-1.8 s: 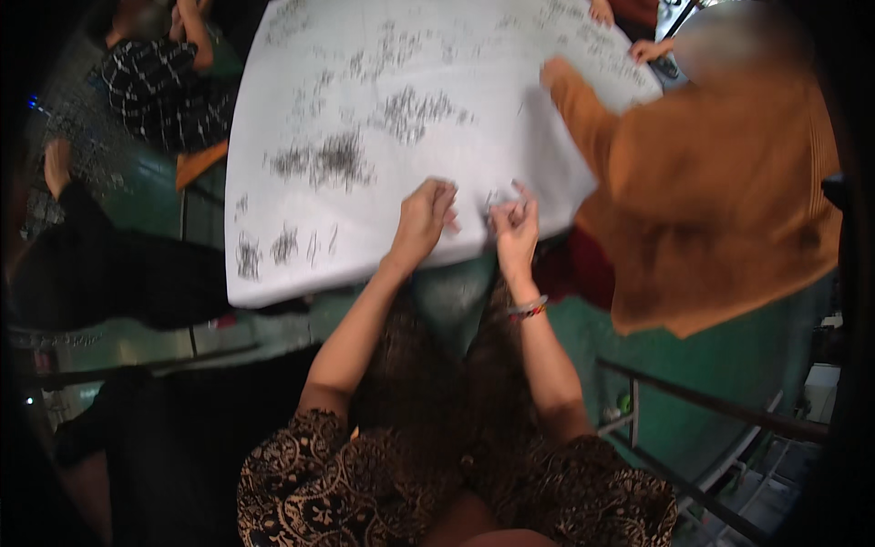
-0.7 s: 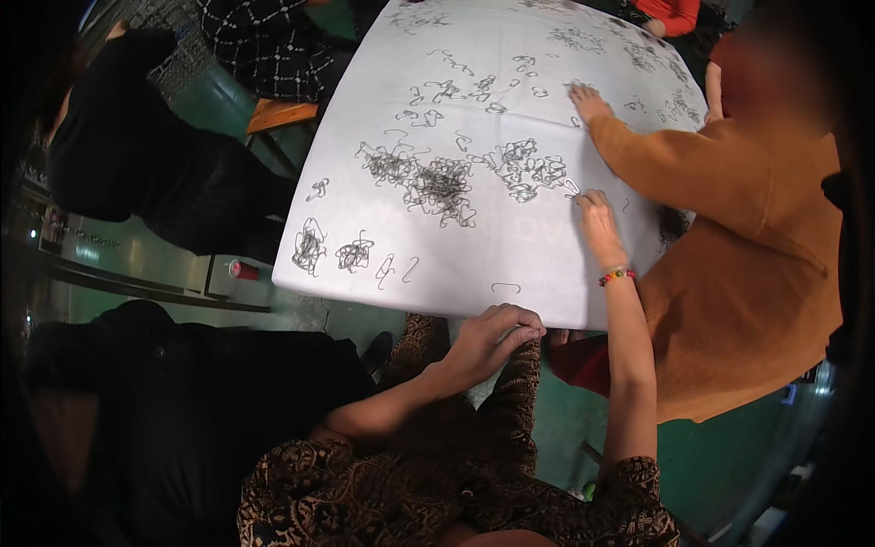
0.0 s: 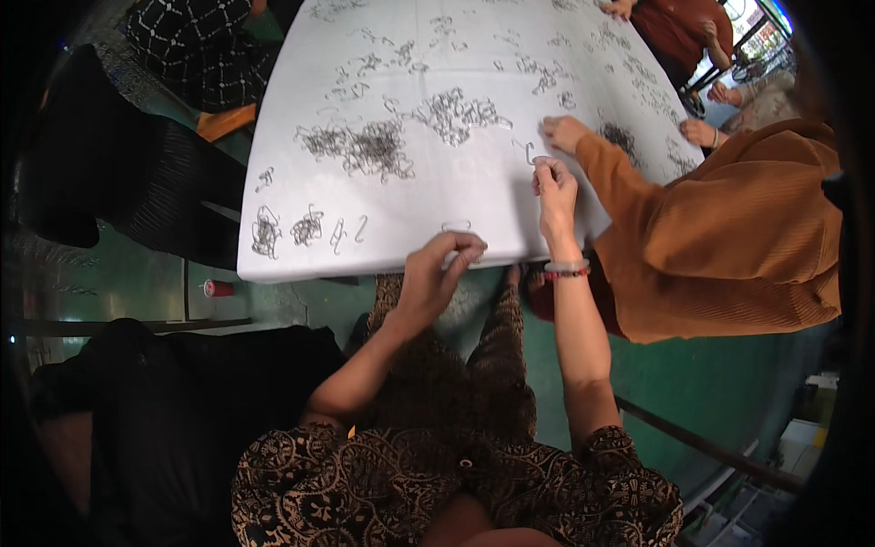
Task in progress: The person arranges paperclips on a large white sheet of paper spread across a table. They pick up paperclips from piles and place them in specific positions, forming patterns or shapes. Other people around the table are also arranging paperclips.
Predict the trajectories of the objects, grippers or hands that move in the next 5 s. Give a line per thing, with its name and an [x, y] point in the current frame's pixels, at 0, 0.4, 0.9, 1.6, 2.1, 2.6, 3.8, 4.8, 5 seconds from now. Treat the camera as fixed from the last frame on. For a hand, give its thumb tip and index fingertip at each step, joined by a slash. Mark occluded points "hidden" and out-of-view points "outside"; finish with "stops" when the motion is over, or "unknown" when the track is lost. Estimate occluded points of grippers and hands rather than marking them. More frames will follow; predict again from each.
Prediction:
chain of linked metal clips: [483, 248] [507, 249] [508, 243] [501, 248] [542, 269] [547, 280] [515, 280] [513, 299] [511, 297]
metal wire clip: [529, 153] [509, 240] hidden hidden hidden hidden hidden hidden hidden
metal wire clip: hidden hidden hidden [449, 194] [431, 177] [417, 164] hidden hidden hidden
metal wire clip: hidden hidden hidden hidden hidden hidden [464, 135] [497, 186] [502, 186]
left hand: [474, 253]/[475, 247] [495, 255]/[495, 249] [402, 170]/[394, 171] [436, 165]/[437, 167] [399, 163]/[396, 165] [413, 168]/[408, 167] [507, 286]/[508, 273] [501, 309]/[502, 296] [501, 306]/[502, 293]
right hand: [535, 163]/[533, 166] [517, 248]/[513, 248] [516, 249]/[514, 249] [519, 261]/[518, 257] [544, 282]/[543, 280] [554, 286]/[553, 289] [471, 143]/[467, 134] [510, 186]/[510, 188] [509, 177]/[508, 176]

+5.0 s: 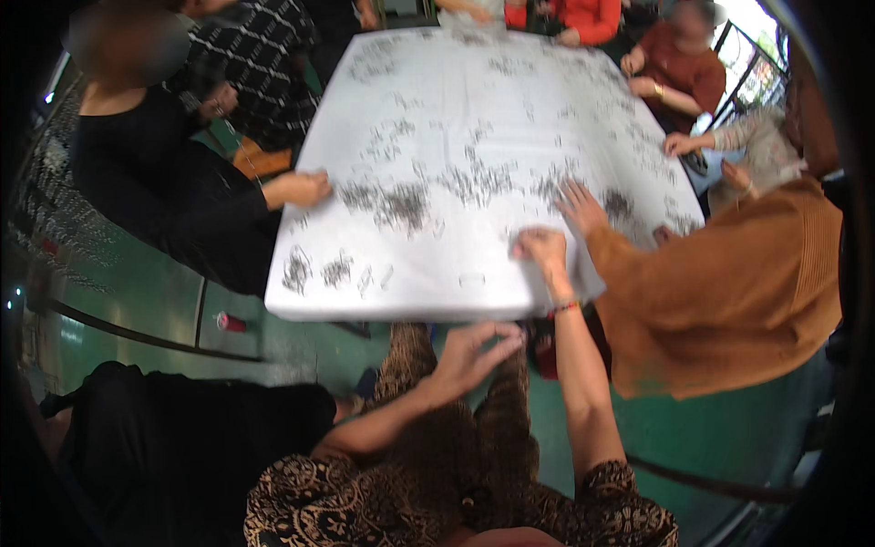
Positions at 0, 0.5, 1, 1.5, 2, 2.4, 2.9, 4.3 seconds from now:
chain of linked metal clips: [524, 335] [518, 330] [524, 333] [541, 333] [544, 333] [545, 348] [541, 359] [559, 333]
metal wire clip: [514, 246] [511, 230] [544, 302] [546, 327] hidden hidden hidden hidden
metal wire clip: [440, 227] [440, 227] [440, 227] [440, 227] [440, 228] [456, 235] [408, 272] hidden
left hand: [515, 343]/[516, 332] [510, 336]/[510, 325] [515, 337]/[518, 327] [532, 340]/[534, 327] [438, 223]/[430, 225] [445, 243]/[444, 239] [403, 273]/[401, 272] [551, 335]/[551, 329]
right hand: [521, 238]/[519, 237] [522, 226]/[522, 220] [552, 293]/[550, 273] [557, 326]/[556, 320] [560, 329]/[559, 321] [570, 339]/[569, 332] [565, 351]/[566, 346] [560, 340]/[563, 330]

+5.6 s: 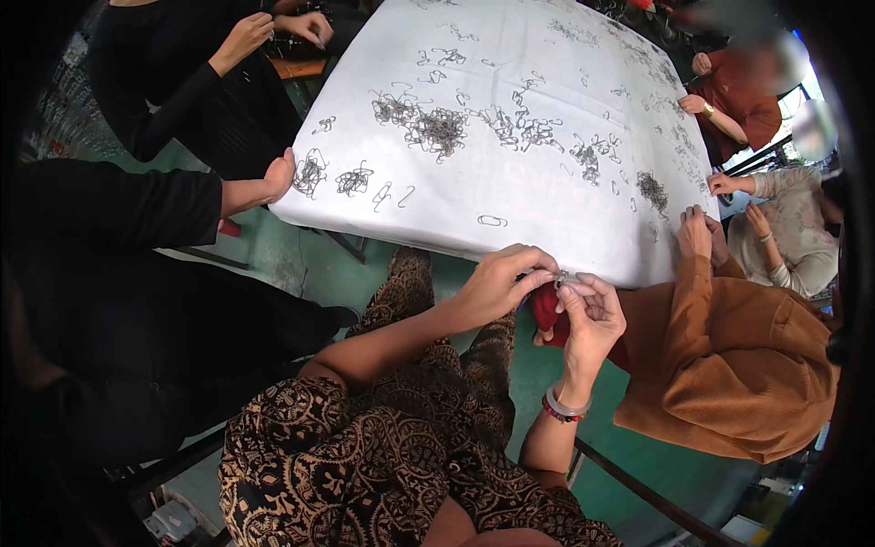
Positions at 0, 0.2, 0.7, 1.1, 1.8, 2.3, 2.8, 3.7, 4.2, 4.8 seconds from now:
chain of linked metal clips: [562, 278] [566, 273] [556, 282] [551, 290] [552, 286] [558, 283] [551, 289] [556, 300] [551, 290] [564, 289]
metal wire clip: hidden hidden [440, 142] [447, 145] [554, 276] hidden hidden hidden hidden hidden
metal wire clip: hidden hidden hidden hidden hidden [594, 200] [583, 192] [572, 295] hidden hidden
metal wire clip: hidden hidden hidden hidden hidden [450, 165] [450, 165] [450, 165] [469, 169] [572, 279]
left hand: [547, 278]/[547, 268] [547, 281]/[552, 268] [438, 144]/[435, 142] [448, 141]/[448, 139] [550, 276]/[553, 274] [540, 277]/[548, 279] [542, 288]/[548, 281] [528, 272]/[537, 247] [465, 172]/[464, 164] [562, 281]/[567, 277]
right hand: [567, 284]/[578, 275] [569, 278]/[584, 270] [570, 283]/[584, 280] [566, 294]/[581, 288] [546, 301]/[563, 293] [593, 207]/[594, 199] [584, 198]/[584, 197] [587, 300]/[581, 282] [576, 292]/[578, 282] [564, 298]/[568, 291]

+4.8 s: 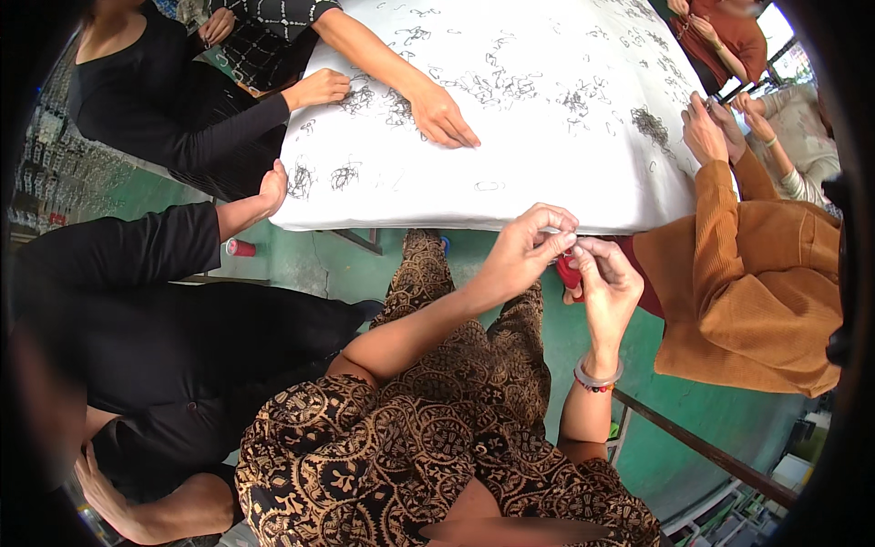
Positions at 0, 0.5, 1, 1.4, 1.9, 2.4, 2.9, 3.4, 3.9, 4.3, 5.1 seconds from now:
chain of linked metal clips: [571, 243] [563, 259] [553, 270] [557, 284] [564, 292] [545, 280] [549, 274] [549, 282] [563, 299] [557, 313] [558, 310]
small shiny metal piece: hidden [470, 136] [475, 140] [517, 167] [525, 176] [429, 136] [363, 102] [374, 160] [390, 162] stops
left hand: [567, 235]/[572, 230] [553, 258]/[553, 253] [543, 277]/[543, 270] [548, 286]/[548, 281] [550, 297]/[550, 291] [532, 285]/[529, 280] [543, 284]/[541, 276] [545, 297]/[542, 291] [553, 310]/[554, 299] [553, 314]/[554, 304] [553, 307]/[554, 301]
right hand: [574, 253]/[576, 245] [570, 196]/[566, 184] [485, 145]/[480, 141] [521, 174]/[518, 167] [535, 184]/[533, 168] [446, 137]/[442, 133] [380, 102]/[376, 102] [384, 153]/[381, 154] [418, 131]/[401, 126] [552, 198]/[538, 193] [572, 182]/[576, 180]

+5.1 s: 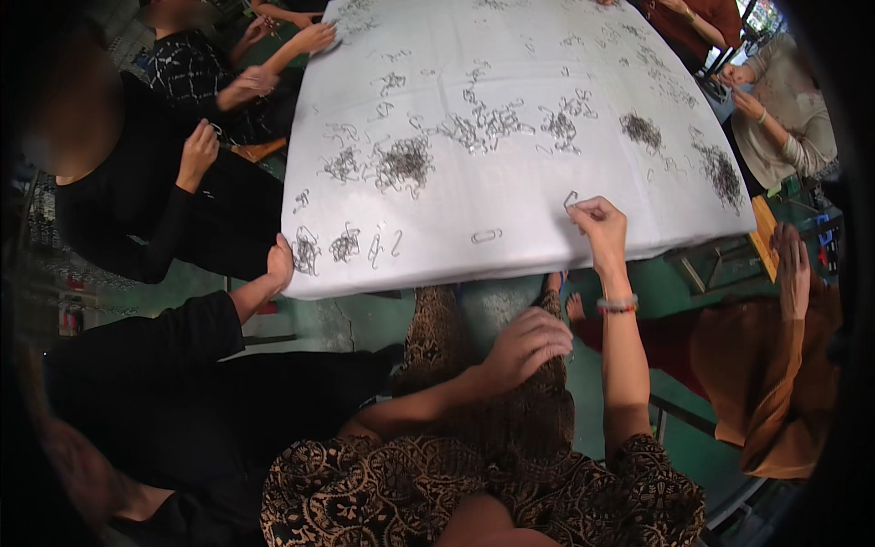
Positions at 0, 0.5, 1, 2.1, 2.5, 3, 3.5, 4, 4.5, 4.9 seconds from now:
chain of linked metal clips: [569, 354] [579, 327] [571, 320] [573, 307] [570, 310] [589, 306] [585, 326] [582, 323] [583, 311] [551, 302]
metal wire clip: [570, 200] [584, 322] hidden hidden hidden hidden hidden hidden hidden hidden
metal wire clip: hidden hidden hidden [530, 233] [571, 303] hidden hidden hidden hidden hidden
metal wire clip: hidden hidden hidden hidden hidden [572, 146] [576, 155] [603, 246] [587, 306] hidden
left hand: [563, 352]/[564, 346] [567, 328]/[568, 319] [546, 305]/[549, 280] [529, 239]/[531, 239] [564, 306]/[567, 294] [575, 310]/[579, 300] [572, 327]/[576, 319] [572, 327]/[572, 316] [574, 321]/[576, 307] [416, 175]/[410, 181]
right hand: [571, 213]/[574, 209] [583, 335]/[589, 334] [574, 324]/[587, 326] [576, 317]/[592, 302] [562, 321]/[579, 309] [582, 159]/[578, 147] [579, 159]/[573, 154] [608, 245]/[605, 246] [601, 306]/[597, 294] [582, 290]/[591, 288]

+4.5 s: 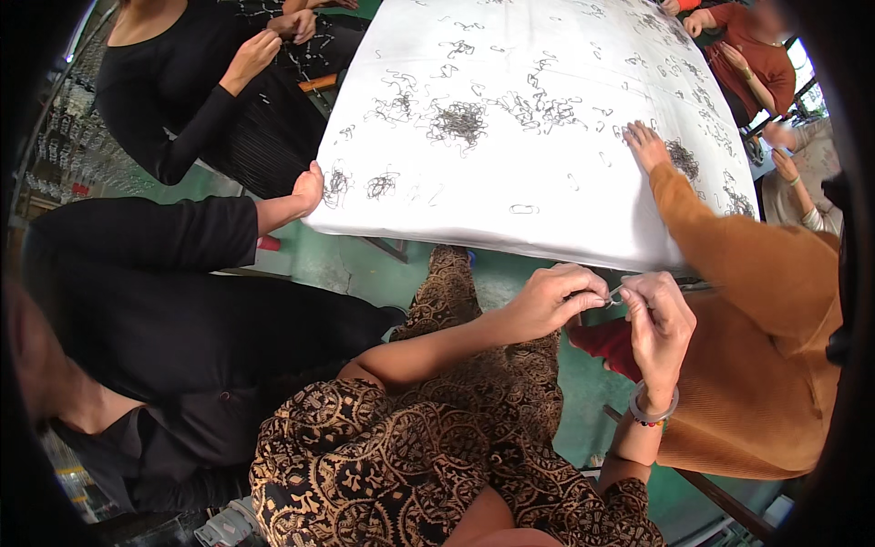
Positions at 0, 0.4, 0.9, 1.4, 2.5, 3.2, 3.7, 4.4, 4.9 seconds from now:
chain of linked metal clips: [610, 297] [582, 281] [580, 287] [621, 280] [594, 285] [614, 298] [617, 286] [585, 285] [618, 289]
metal wire clip: hidden [475, 137] [507, 115] [620, 275] hidden hidden hidden hidden hidden
metal wire clip: [587, 170] [587, 170] hidden hidden [577, 173] [616, 293] [621, 281] [605, 279] [622, 271]
metal wire clip: hidden hidden hidden hidden hidden hidden hidden [466, 146] [574, 190]
left hand: [598, 305]/[601, 293] [468, 138]/[460, 143] [504, 125]/[501, 118] [612, 291]/[616, 284] [581, 291]/[586, 282] [596, 298]/[599, 288] [603, 292]/[603, 283] [464, 155]/[457, 155] [567, 202]/[569, 197]
right hand: [628, 295]/[628, 281] [612, 277]/[621, 277] [620, 276]/[620, 268] [624, 286]/[625, 278] [579, 185]/[584, 170] [625, 310]/[646, 274] [621, 295]/[640, 272] [610, 292]/[640, 271] [632, 291]/[664, 268]

